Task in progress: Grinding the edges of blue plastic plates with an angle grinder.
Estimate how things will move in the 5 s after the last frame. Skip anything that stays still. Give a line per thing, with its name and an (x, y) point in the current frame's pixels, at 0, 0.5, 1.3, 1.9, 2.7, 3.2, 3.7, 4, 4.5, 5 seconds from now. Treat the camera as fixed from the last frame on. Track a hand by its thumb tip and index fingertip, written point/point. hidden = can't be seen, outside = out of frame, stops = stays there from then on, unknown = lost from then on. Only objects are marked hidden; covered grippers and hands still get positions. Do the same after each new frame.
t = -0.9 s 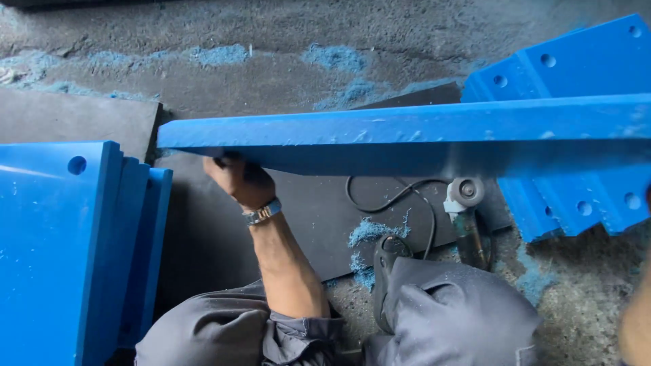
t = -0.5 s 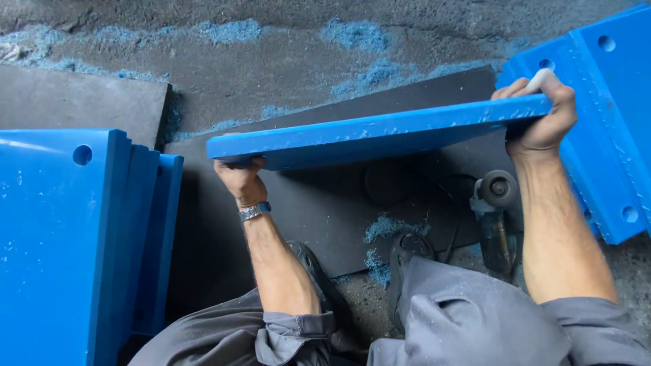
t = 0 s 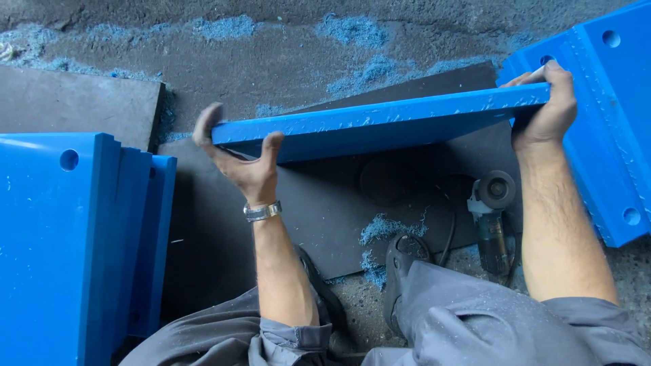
blue plastic plate: (378, 126) (401, 113) (391, 125) (390, 131) stops
angle grinder: (490, 219) (490, 219) (501, 220) outside outside outside (650, 195) outside (625, 200) (616, 199)
left hand: (284, 135)/(225, 114) (393, 119)/(390, 81) (357, 138)/(327, 114) (358, 148)/(332, 122) (356, 154)/(336, 130) (357, 151)/(338, 121) (359, 156)/(335, 129) (360, 155)/(334, 131) (360, 154)/(335, 127) (358, 156)/(338, 126)
right hand: (554, 69)/(527, 86) (545, 135)/(564, 128) (483, 235)/(514, 233) outside/(621, 197) outside outside (615, 199)/(623, 175) (616, 196)/(621, 176) (595, 203)/(601, 182) (585, 200)/(592, 181)

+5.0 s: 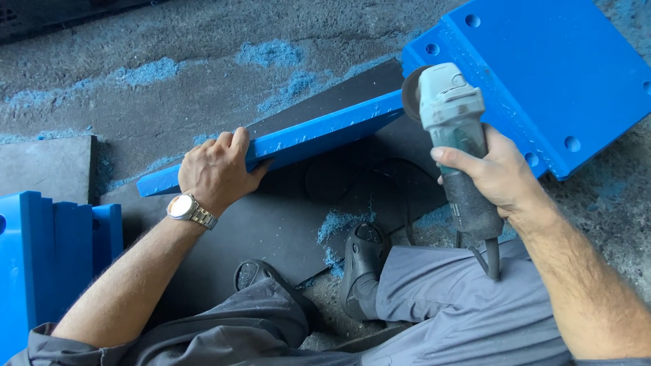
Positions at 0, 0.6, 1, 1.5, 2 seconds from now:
angle grinder: (457, 145) (452, 152) (392, 167) (374, 174) (364, 184)
right hand: (438, 153)/(448, 137) (424, 161)/(434, 141) (376, 184)/(391, 152) (359, 191)/(378, 159) (351, 196)/(363, 171)

